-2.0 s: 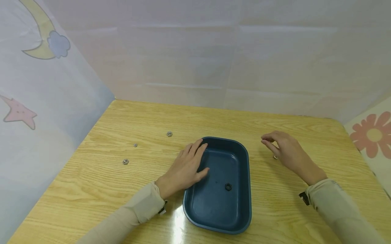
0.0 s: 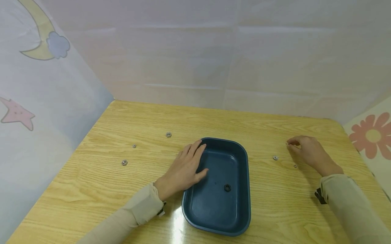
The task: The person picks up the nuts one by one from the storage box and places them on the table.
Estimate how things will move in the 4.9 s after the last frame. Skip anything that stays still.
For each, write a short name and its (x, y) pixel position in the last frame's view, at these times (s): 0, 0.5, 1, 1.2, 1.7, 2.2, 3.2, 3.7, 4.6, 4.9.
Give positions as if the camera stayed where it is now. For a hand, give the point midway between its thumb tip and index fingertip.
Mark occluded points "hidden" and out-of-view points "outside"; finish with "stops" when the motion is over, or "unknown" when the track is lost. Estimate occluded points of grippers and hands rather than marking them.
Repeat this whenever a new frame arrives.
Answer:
right hand: (292, 145) (293, 148) (294, 148) (293, 148) (290, 144) (282, 144) (265, 149) (256, 153) (240, 170) (235, 176)

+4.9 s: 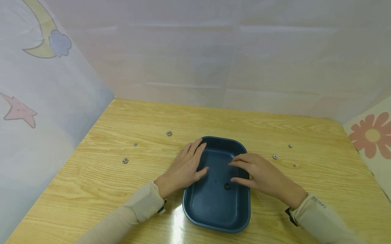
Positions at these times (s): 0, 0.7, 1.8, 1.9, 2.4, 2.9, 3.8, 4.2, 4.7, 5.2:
large black nut: (227, 186) (227, 186) (227, 185) (227, 185) (227, 183) (226, 179) (241, 170) (251, 169) (271, 176) (280, 181)
right hand: (235, 174) (229, 183) (231, 190) (230, 189) (230, 186) (231, 182) (244, 172) (254, 172) (274, 179) (284, 184)

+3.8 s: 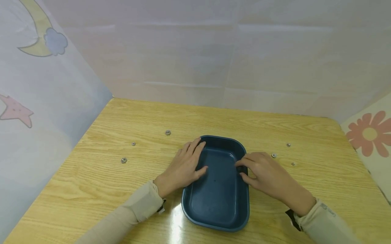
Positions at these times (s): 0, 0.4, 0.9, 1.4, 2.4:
large black nut: (239, 169) (250, 168) (270, 175) (279, 180) (280, 193)
right hand: (243, 172) (253, 171) (273, 178) (282, 183) (283, 197)

